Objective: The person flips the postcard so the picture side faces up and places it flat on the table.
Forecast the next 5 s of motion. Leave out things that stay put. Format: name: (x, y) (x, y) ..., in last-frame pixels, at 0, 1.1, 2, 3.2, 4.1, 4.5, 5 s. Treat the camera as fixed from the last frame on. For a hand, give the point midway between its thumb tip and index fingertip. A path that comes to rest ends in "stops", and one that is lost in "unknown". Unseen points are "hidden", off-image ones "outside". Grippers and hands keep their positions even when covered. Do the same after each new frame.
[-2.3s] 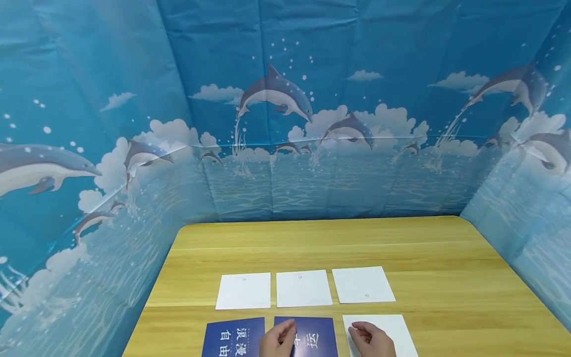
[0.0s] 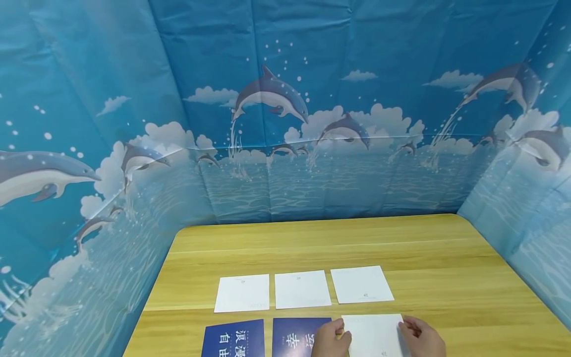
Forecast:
postcard with green picture side: (376, 336) (376, 335) (378, 335) (380, 329) stops
right hand: (412, 322) (411, 325) (414, 324) (420, 321) (422, 321) (423, 319) (427, 318)

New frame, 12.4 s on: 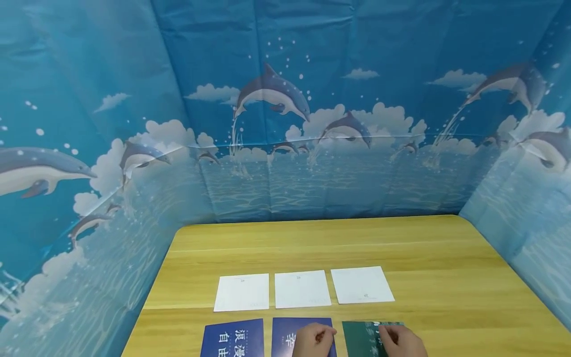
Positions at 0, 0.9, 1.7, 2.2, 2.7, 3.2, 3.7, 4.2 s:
left hand: (343, 333) (285, 320) (232, 301) (218, 293) (219, 292) (221, 289) (225, 290) (226, 291)

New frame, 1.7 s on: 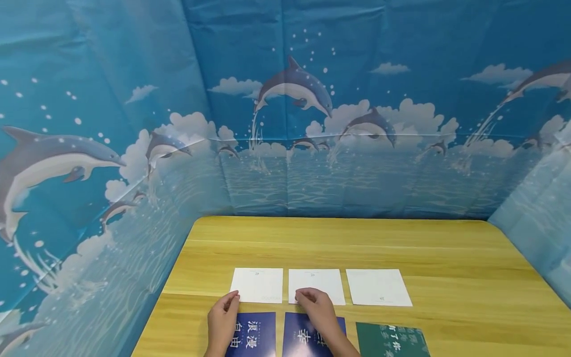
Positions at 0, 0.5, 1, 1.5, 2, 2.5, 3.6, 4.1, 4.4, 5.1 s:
left hand: (246, 294) (233, 284) (235, 284) (236, 282) (240, 283) (241, 283) (236, 279) stops
right hand: (305, 293) (294, 281) (293, 281) (291, 281) (291, 281) (290, 281) (287, 278) stops

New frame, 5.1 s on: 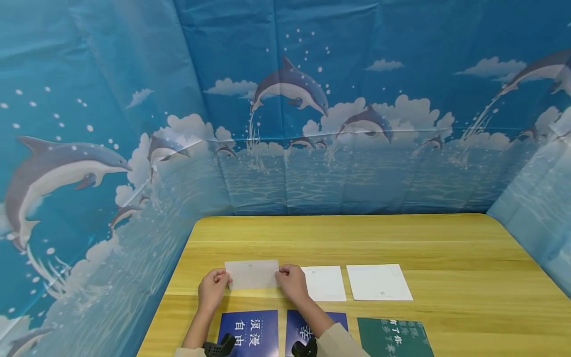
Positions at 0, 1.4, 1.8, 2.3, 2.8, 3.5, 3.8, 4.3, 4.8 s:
left hand: (236, 273) (235, 282) (237, 285) (240, 287) (240, 287) (240, 288) (240, 287) (240, 286) (242, 283)
right hand: (285, 273) (285, 280) stops

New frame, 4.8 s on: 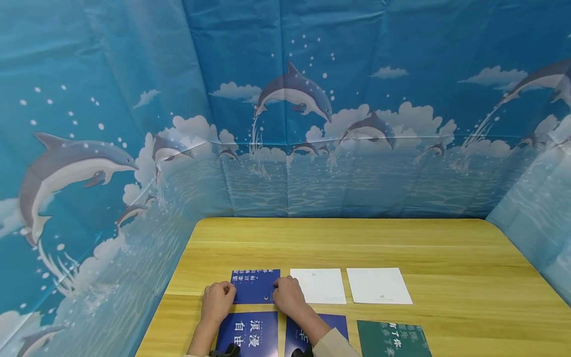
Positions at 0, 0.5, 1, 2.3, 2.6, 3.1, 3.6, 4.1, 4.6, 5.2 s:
left hand: (242, 287) (266, 279) (287, 283) (298, 285) (300, 288) (299, 290) (300, 292) (297, 291) (297, 286) (297, 283)
right hand: (284, 287) (290, 278) (317, 280) (354, 286) (351, 286) (350, 282) (353, 282) (353, 282) (351, 282) (349, 280)

